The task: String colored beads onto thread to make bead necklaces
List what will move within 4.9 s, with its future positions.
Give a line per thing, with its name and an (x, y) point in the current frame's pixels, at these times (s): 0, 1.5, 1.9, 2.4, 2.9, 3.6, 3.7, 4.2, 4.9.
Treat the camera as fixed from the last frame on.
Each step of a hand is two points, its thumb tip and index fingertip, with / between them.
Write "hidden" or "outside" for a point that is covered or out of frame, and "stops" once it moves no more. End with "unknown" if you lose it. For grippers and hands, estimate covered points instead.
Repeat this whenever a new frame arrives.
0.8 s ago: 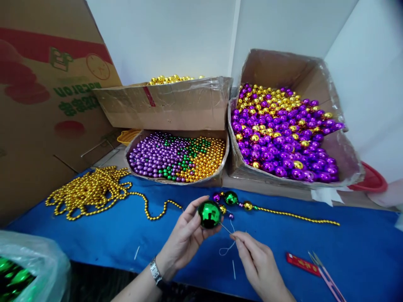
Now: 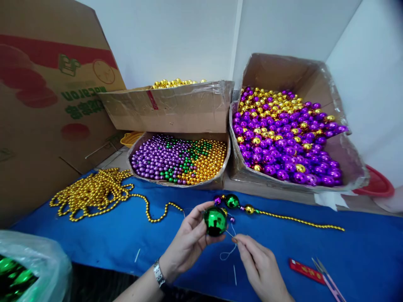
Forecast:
large green bead: (215, 221) (238, 212) (240, 215) (242, 229) (264, 239) (273, 240) (269, 230) (229, 202) (238, 207)
small gold bead: hidden (218, 176) (225, 184) hidden hidden hidden hidden hidden (238, 224)
shiny purple bead: hidden hidden hidden hidden hidden (259, 194) (256, 234) (229, 226) (220, 198)
long needle with white thread: (230, 234) (227, 196) (228, 199) (250, 227) (259, 198) (276, 189) (269, 191) (364, 227) (241, 222)
left hand: (207, 222)/(213, 204) (216, 174)/(219, 171) (224, 185)/(225, 180) (241, 211)/(240, 216) (268, 159)/(269, 165) (265, 201)/(268, 191) (263, 245)/(269, 233) (230, 234)/(236, 227) (220, 196)/(222, 188)
right hand: (240, 248)/(232, 243) (252, 232)/(243, 232) (255, 235)/(246, 234) (256, 237)/(250, 234) (268, 222)/(255, 221) (279, 216)/(268, 211) (273, 215)/(262, 212) (379, 223)/(366, 213) (264, 254)/(252, 241)

